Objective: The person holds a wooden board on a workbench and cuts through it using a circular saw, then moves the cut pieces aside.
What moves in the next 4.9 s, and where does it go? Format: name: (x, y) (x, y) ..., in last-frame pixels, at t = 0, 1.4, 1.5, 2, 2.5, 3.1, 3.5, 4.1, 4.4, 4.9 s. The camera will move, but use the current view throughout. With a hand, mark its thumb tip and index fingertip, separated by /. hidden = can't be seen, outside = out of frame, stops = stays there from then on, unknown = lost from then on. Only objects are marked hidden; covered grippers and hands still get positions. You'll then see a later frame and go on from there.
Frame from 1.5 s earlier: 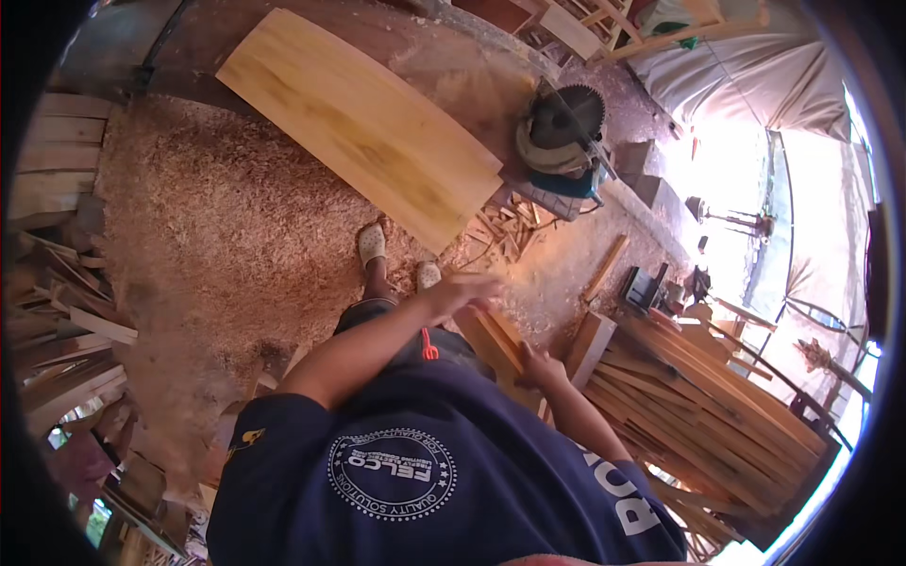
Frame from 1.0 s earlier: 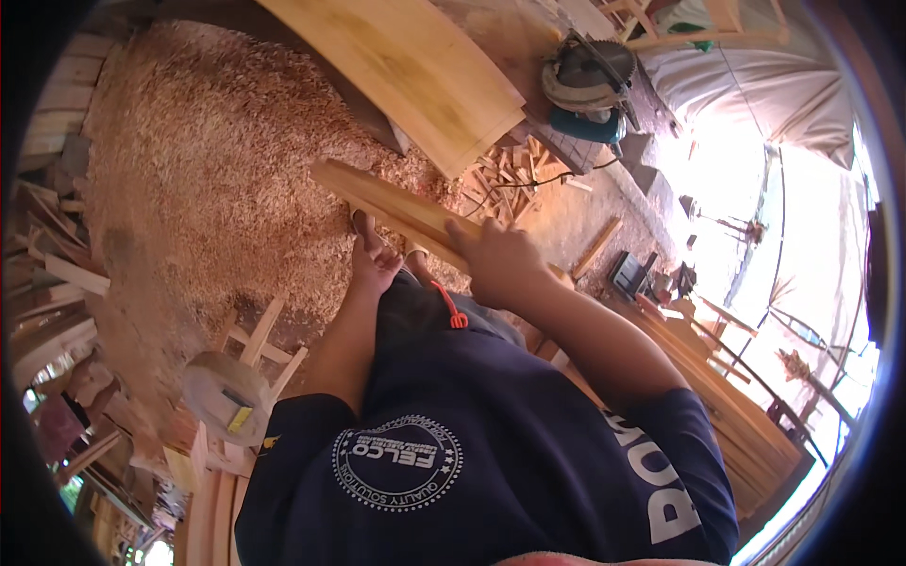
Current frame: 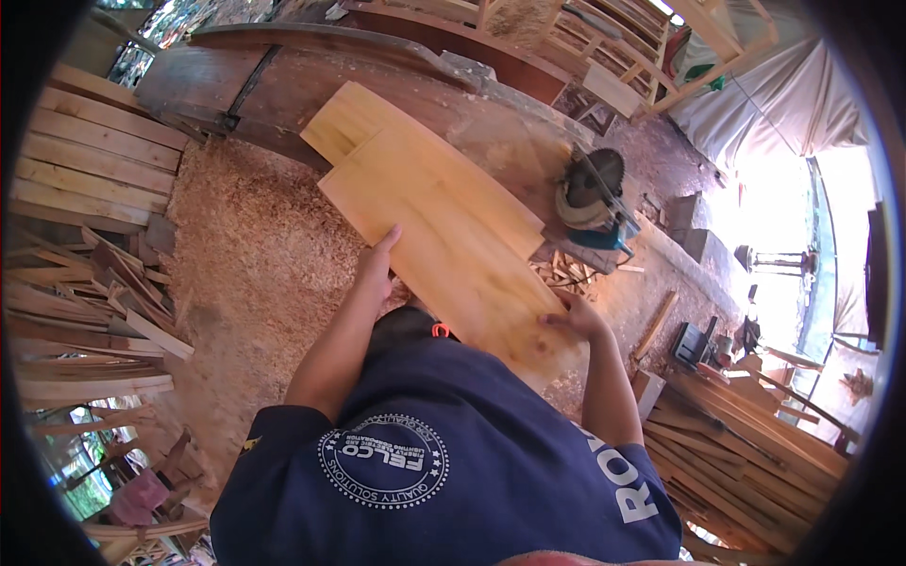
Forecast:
light wooden board with a knot: (446, 255) (415, 184) (415, 183) (411, 198) (427, 189) (457, 187) (499, 183) (543, 186) (563, 199) (577, 202)
teal circular saw: (595, 201) (595, 201) (595, 201) (589, 208) (586, 211) (579, 405) (532, 466) (567, 440) (625, 410) (670, 336)
left hand: (398, 226)/(395, 230) (324, 95)/(330, 115) (320, 96)/(328, 115) (324, 93)/(333, 113) (338, 99)/(342, 114) (320, 128)/(323, 147) (381, 106)/(379, 126) (457, 119)/(425, 103) (503, 128)/(485, 98) (538, 143)/(517, 111)
right hand: (541, 322)/(546, 289) (508, 240)/(510, 245) (506, 239)/(509, 247) (561, 265)/(571, 257) (573, 239)/(578, 221) (564, 406)/(568, 406) (509, 463)/(512, 467) (556, 441)/(562, 441) (603, 420)/(609, 418) (650, 356)/(653, 353)

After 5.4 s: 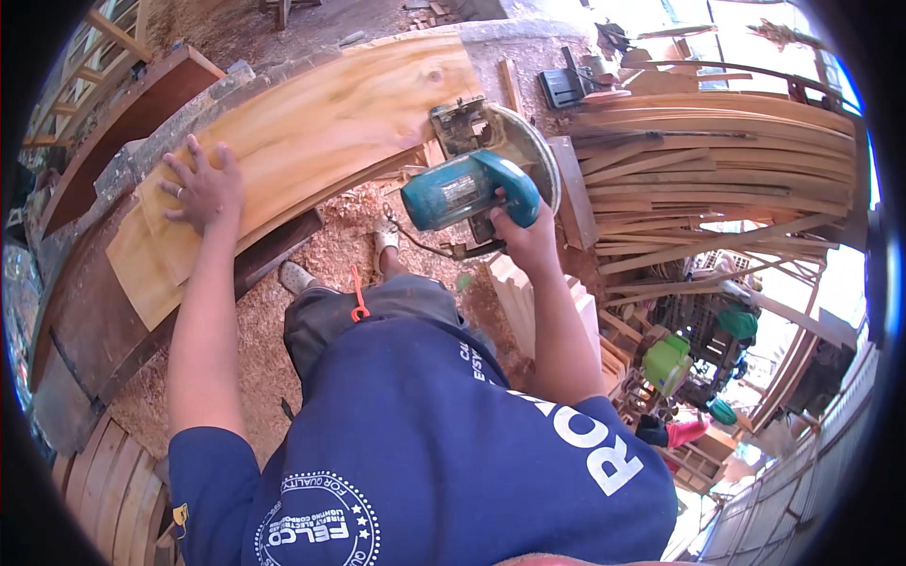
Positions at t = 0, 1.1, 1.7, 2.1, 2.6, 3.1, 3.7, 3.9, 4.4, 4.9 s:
teal circular saw: (486, 181) (478, 178) (479, 177) (478, 176) (477, 173) (475, 169) (471, 160) (470, 157) (465, 145) (460, 133)
right hand: (496, 212)/(499, 194) (491, 214)/(498, 206) (494, 211)/(499, 203) (493, 211)/(499, 201) (493, 208)/(498, 199) (491, 203)/(496, 194) (489, 194)/(494, 185) (488, 190)/(492, 181) (482, 178)/(486, 172) (476, 164)/(481, 157)

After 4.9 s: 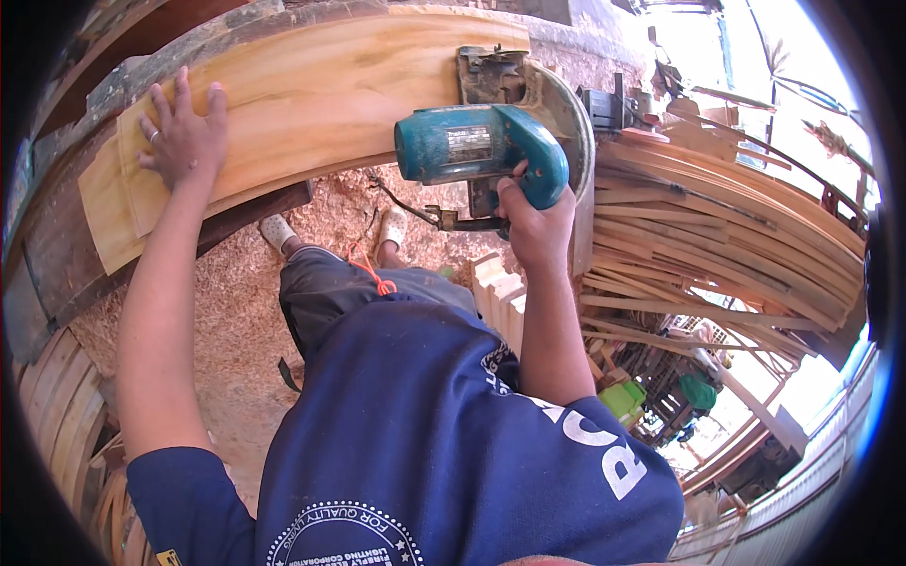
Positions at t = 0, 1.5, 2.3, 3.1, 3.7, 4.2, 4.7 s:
teal circular saw: (497, 140) (497, 124) (493, 102) (490, 87) (490, 75) (487, 68) (486, 61)
right hand: (506, 183)/(513, 176) (506, 172)/(515, 165) (503, 147)/(510, 126) (502, 128)/(509, 117) (500, 114)/(507, 97) (498, 108)/(505, 90) (498, 99)/(506, 78)

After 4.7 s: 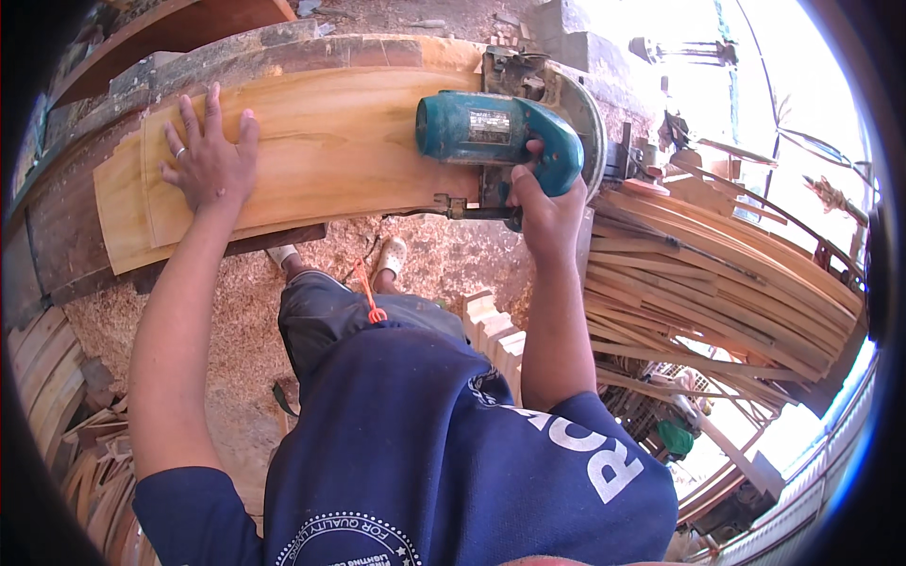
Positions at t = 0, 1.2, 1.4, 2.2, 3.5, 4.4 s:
light wooden board with a knot: hidden (355, 124) (344, 143) (401, 124) (328, 137) (329, 138)
teal circular saw: (512, 130) (527, 336) (518, 362) (535, 351) (508, 274) (505, 258)
right hand: (518, 170)/(528, 149) (529, 351)/(536, 333) (520, 371)/(525, 358) (542, 360)/(546, 358) (511, 308)/(517, 293) (512, 297)/(520, 281)

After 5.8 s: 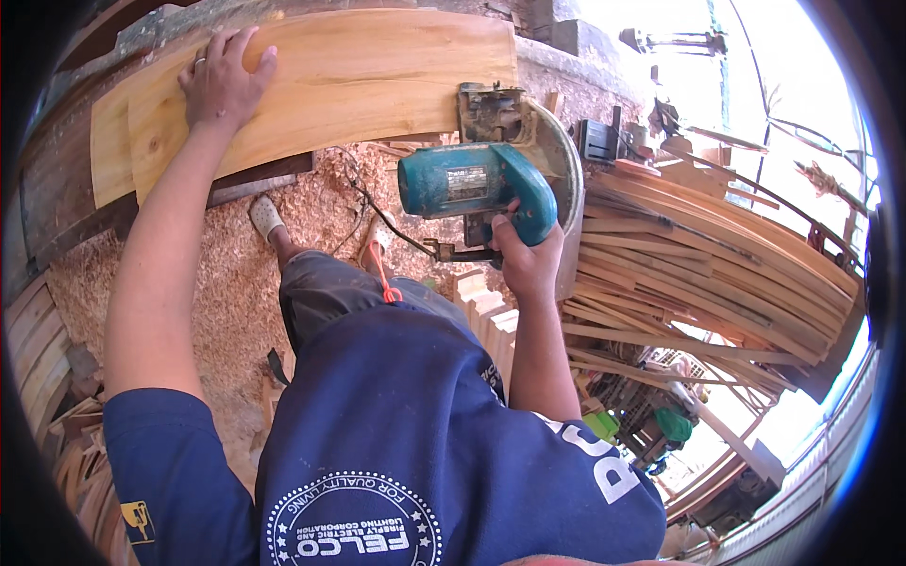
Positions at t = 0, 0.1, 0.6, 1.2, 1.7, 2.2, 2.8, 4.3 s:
teal circular saw: (493, 174) (492, 173) (490, 165) (489, 153) (488, 140) (487, 132) (486, 115) (485, 96)
right hand: (499, 219)/(509, 209) (500, 218)/(508, 208) (499, 209)/(507, 199) (496, 197)/(504, 181) (496, 182)/(504, 166) (494, 173)/(503, 164) (492, 160)/(502, 147) (494, 136)/(502, 126)

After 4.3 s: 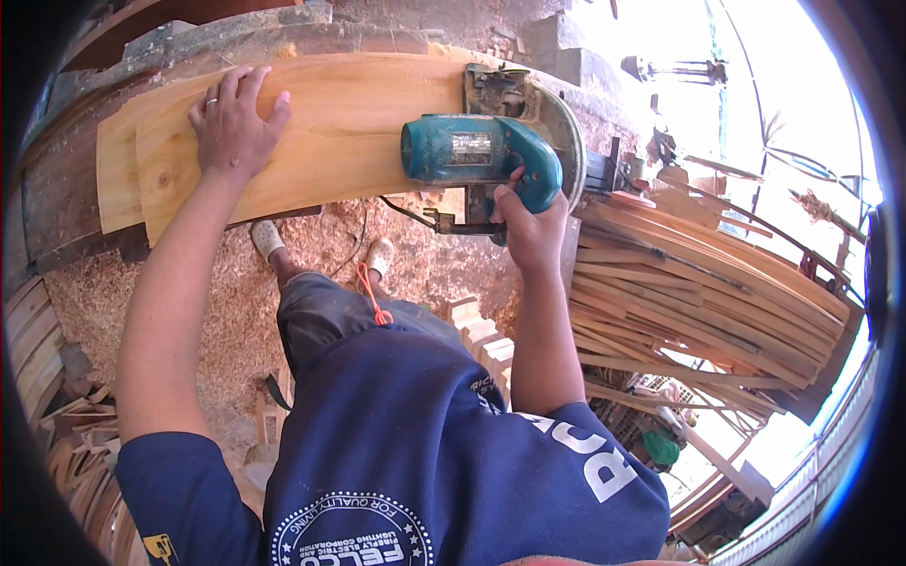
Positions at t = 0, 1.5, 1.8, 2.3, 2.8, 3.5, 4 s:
light wooden board with a knot: (326, 130) (328, 132) (327, 132) (327, 133) (324, 134) (325, 129) (343, 123)
teal circular saw: (495, 149) (494, 125) (493, 120) (493, 114) (493, 105) (491, 100) (548, 281)
right hand: (502, 189)/(510, 179) (501, 164)/(509, 154) (501, 160)/(508, 145) (502, 152)/(509, 137) (503, 139)/(511, 112) (492, 125)/(502, 108) (556, 306)/(563, 292)

